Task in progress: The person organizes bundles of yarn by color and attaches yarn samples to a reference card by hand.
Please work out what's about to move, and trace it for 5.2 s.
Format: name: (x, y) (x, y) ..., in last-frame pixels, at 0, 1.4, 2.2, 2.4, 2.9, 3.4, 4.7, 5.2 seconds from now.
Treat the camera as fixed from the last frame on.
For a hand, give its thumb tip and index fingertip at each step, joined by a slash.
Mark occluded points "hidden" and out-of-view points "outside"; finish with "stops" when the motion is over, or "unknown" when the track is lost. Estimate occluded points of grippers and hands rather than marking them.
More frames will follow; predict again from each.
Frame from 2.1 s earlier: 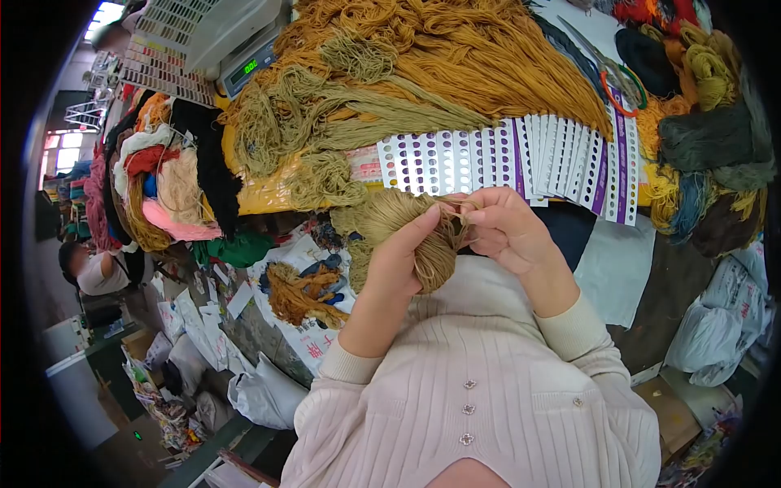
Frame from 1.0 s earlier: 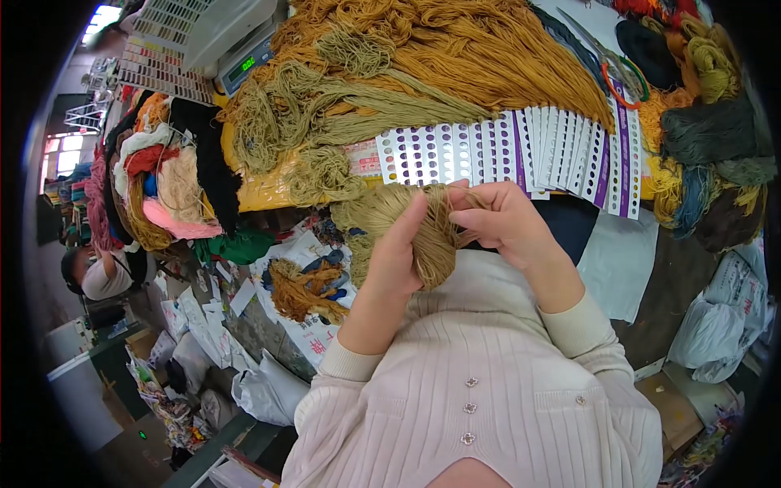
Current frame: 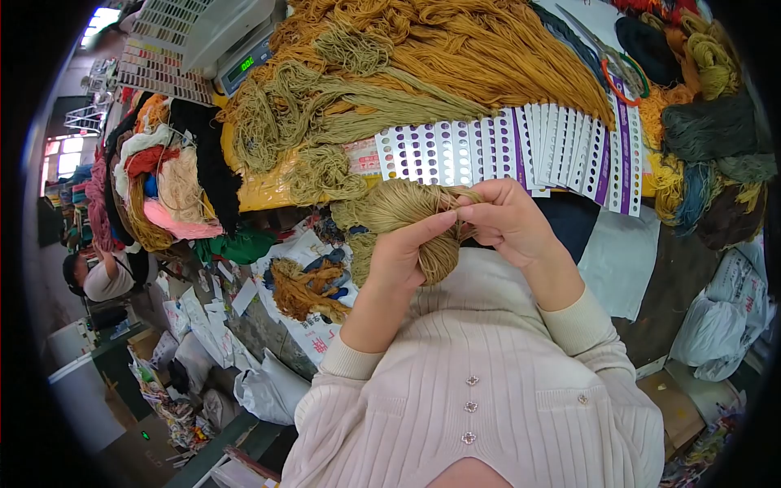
khaki yarn bundle: (409, 217) (413, 220) (410, 213) (399, 215) (324, 211) (280, 200) (469, 99) (480, 94)
small bunch of khaki yarn strands: hidden hidden hidden (454, 205) (546, 165) (694, 87) (613, 97) (611, 101)
left hand: (444, 213)/(448, 193) (429, 203)/(461, 182) (427, 191)/(450, 181) (423, 196)/(450, 193) (249, 187)/(246, 196) (242, 168)/(256, 156) (506, 97)/(509, 106) (501, 88)/(511, 86)
right hand: (467, 211)/(457, 209) (460, 204)/(446, 198) (467, 195)/(459, 196) (484, 209)/(482, 213) (676, 137)/(672, 132) (731, 85)/(723, 79) (543, 119)/(547, 111) (544, 117)/(545, 109)

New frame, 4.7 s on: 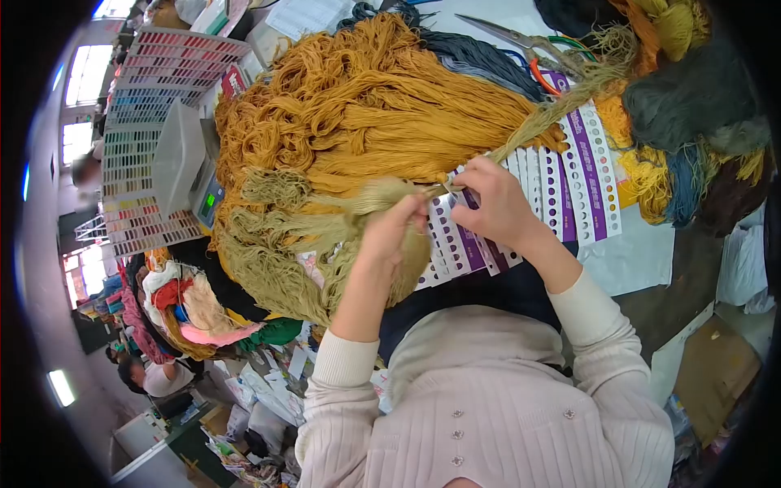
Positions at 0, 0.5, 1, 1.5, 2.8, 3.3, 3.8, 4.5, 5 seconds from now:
khaki yarn bundle: (381, 213) (378, 222) (405, 216) (294, 258) (238, 401) (312, 457) (290, 445) (288, 355) (336, 360)
small bunch of khaki yarn strands: (555, 107) (553, 116) (533, 126) (367, 204) (310, 290) (323, 316) (177, 309) hidden hidden
left hand: (419, 190)/(424, 199) (397, 204)/(412, 187) (439, 197)/(444, 199) (254, 215)/(251, 204) (193, 470)/(187, 465) outside (256, 466)/(251, 464) (280, 344)/(308, 319) (325, 346)/(374, 321)
right hand: (460, 205)/(465, 189) (466, 193)/(465, 183) (451, 191)/(450, 191) (455, 195)/(447, 191) (368, 320)/(341, 315) (325, 340)/(334, 318) (188, 331)/(195, 330) (345, 316)/(345, 314) (380, 344)/(376, 345)

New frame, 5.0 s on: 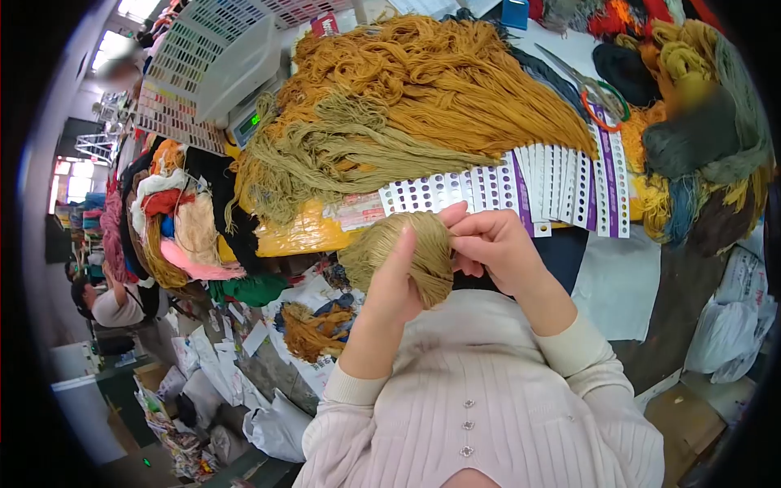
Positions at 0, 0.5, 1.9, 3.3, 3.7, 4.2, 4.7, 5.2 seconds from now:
left hand: (403, 223)/(458, 213) (434, 233)/(453, 222) (423, 229)/(450, 219) (435, 234)/(454, 221) (434, 231)/(452, 221) (432, 232)/(452, 223) (416, 234)/(451, 221) (427, 237)/(452, 224)

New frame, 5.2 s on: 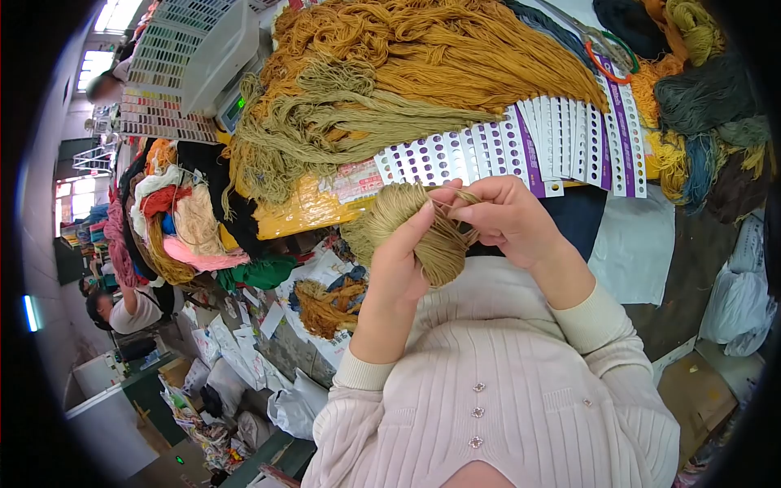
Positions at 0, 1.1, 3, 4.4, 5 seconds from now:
khaki yarn bundle: (406, 224) (408, 226) (337, 186) (463, 128) (473, 115)
small bunch of khaki yarn strands: hidden hidden (697, 105) (615, 97) (607, 107)
left hand: (423, 205)/(451, 188) (427, 211)/(452, 190) (301, 131)/(315, 123) (518, 116)/(522, 122) (489, 96)/(501, 92)
right hand: (462, 212)/(450, 209) (459, 214)/(442, 208) (628, 76)/(621, 69) (537, 125)/(538, 112) (540, 120)/(539, 108)

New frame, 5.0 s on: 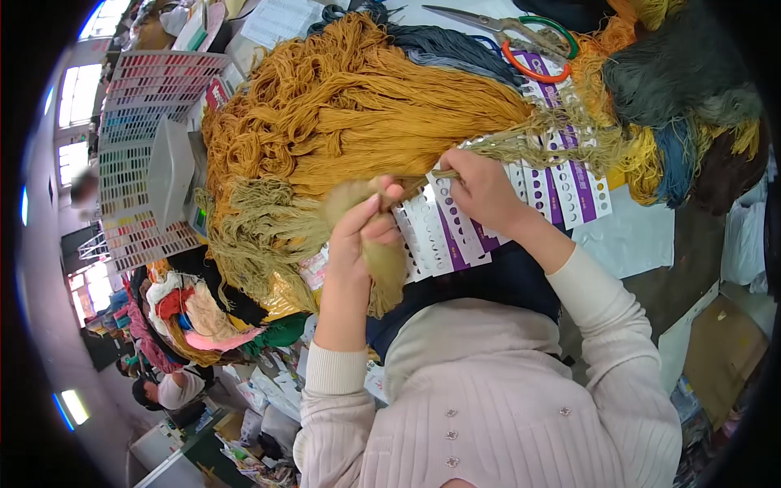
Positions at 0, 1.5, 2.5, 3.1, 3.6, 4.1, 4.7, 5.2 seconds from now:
khaki yarn bundle: (364, 232) (354, 218) (308, 362) (319, 355) (326, 357) (332, 360) stops
small bunch of khaki yarn strands: (531, 143) (402, 196) hidden hidden hidden hidden hidden hidden
white and purple punched sample card: (473, 220) (474, 218) (419, 250) hidden hidden hidden hidden hidden
left hand: (376, 202)/(390, 187) (374, 191)/(380, 198) (306, 349)/(310, 355) (322, 345)/(340, 314) (337, 358)/(347, 315) (347, 359)/(353, 323) (340, 359)/(356, 327) (351, 354)/(365, 332)
right hand: (455, 183)/(451, 169) (438, 189)/(432, 169) (419, 252)/(414, 230) (348, 325)/(347, 332) (365, 313)/(360, 320) (359, 347)/(355, 342) (367, 352)/(361, 348) (374, 348)/(367, 349)

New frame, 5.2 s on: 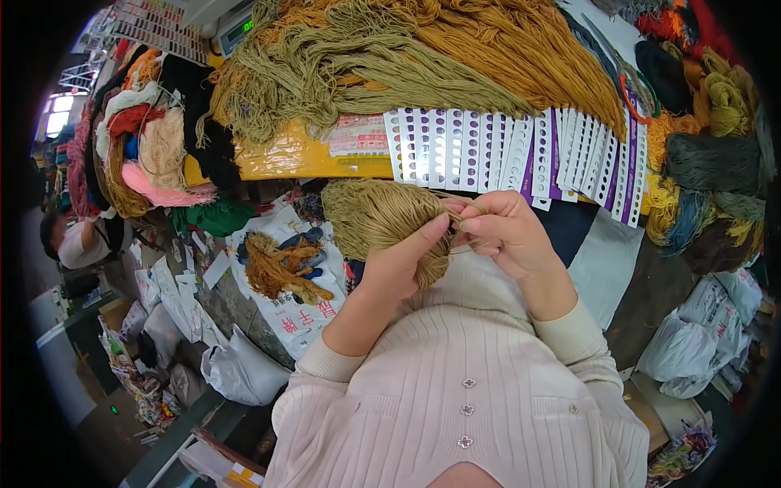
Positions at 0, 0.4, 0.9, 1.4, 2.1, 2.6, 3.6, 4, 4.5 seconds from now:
left hand: (438, 218)/(458, 201) (431, 213)/(450, 202) (430, 204)/(451, 203) (409, 198)/(451, 195) (441, 215)/(456, 200) (431, 210)/(449, 202) (441, 208)/(464, 196) (430, 202)/(453, 189) (437, 202)/(452, 189)
right hand: (472, 221)/(462, 220) (464, 224)/(458, 220) (473, 219)/(464, 211) (483, 209)/(473, 207) (467, 223)/(460, 222) (470, 217)/(459, 218) (461, 218)/(447, 209) (466, 208)/(455, 207) (460, 205)/(454, 206)

